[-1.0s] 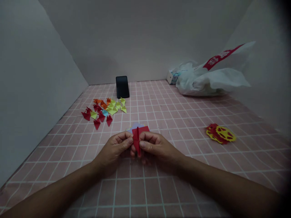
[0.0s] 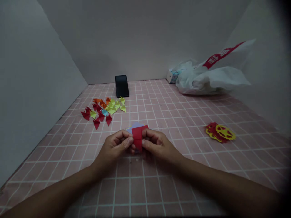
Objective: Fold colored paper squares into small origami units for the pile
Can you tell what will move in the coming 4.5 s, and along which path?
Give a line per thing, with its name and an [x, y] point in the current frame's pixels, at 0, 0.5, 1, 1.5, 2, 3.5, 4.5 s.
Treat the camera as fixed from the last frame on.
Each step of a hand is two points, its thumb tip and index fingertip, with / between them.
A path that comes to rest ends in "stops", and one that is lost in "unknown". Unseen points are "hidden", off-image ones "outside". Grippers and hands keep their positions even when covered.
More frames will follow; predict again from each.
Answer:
folded red origami paper: [138, 141] [141, 143] [138, 143] [138, 147] [141, 149] [139, 156] [141, 155]
left hand: [135, 138]/[133, 143] [137, 145]/[139, 141] [135, 148]/[142, 143] [135, 147]/[137, 148] [134, 150]/[136, 156] [137, 146]/[134, 151] [138, 150]/[135, 150]
right hand: [138, 142]/[137, 144] [144, 145]/[147, 151] [143, 148]/[142, 151] [144, 146]/[141, 147] [146, 146]/[140, 143] [140, 156]/[135, 157] [141, 150]/[139, 150]

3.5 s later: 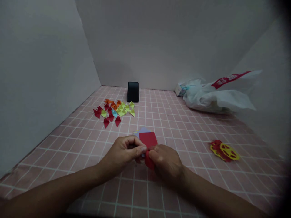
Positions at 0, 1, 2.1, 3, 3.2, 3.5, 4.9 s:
folded red origami paper: [149, 159] [150, 159] [150, 157] [147, 155] [146, 150] [146, 147] [146, 142]
left hand: [148, 149]/[144, 154] [149, 153]/[145, 153] [145, 149]/[142, 153] [144, 147]/[142, 150] [143, 143]/[141, 147] [143, 143]/[141, 145] [142, 148]/[145, 134]
right hand: [149, 159]/[145, 160] [149, 154]/[148, 154] [150, 153]/[149, 159] [149, 150]/[146, 155] [149, 147]/[147, 148] [150, 144]/[151, 142] [151, 144]/[149, 144]

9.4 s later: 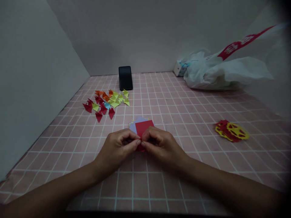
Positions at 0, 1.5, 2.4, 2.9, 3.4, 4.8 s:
folded red origami paper: [140, 145] [140, 146] [139, 145] [139, 138] stops
left hand: [138, 141]/[141, 145] [140, 141]/[140, 144] [139, 138]/[138, 142] [136, 133]/[135, 136] [137, 134]/[135, 138] [137, 136]/[137, 138]
right hand: [144, 143]/[145, 147] [144, 141]/[146, 148] [142, 140]/[145, 144] [136, 143]/[142, 148] [137, 145]/[142, 151] [148, 143]/[144, 142]

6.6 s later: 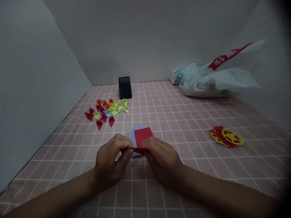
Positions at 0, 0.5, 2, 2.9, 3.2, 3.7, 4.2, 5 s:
left hand: [130, 148]/[134, 151] [134, 147]/[135, 150] [141, 149]/[137, 152] [138, 149]/[137, 155] [142, 147]/[140, 150] [137, 144]/[134, 153] [139, 144]/[135, 153] [141, 149]/[136, 157]
right hand: [147, 151]/[140, 156] [140, 149]/[143, 156] [143, 140]/[143, 149] [140, 146]/[143, 151] [143, 144]/[146, 150] [141, 145]/[145, 151] stops

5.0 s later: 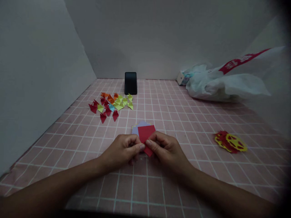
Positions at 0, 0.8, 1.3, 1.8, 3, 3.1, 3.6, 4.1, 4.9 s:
folded red origami paper: [148, 148] [145, 141] stops
left hand: [146, 146]/[140, 153] [144, 141]/[140, 148] [143, 140]/[139, 146] [145, 142]/[141, 145] [142, 138]/[137, 135] [142, 138]/[138, 136] [141, 139]/[139, 138] [140, 140]/[143, 142] [146, 149]/[144, 144]
right hand: [145, 141]/[150, 150] [144, 140]/[149, 150] [144, 141]/[150, 150] [149, 136]/[150, 140] [148, 143]/[148, 143] [148, 143]/[148, 143] [147, 144]/[146, 144] [147, 144]/[146, 146] [147, 145]/[149, 151]

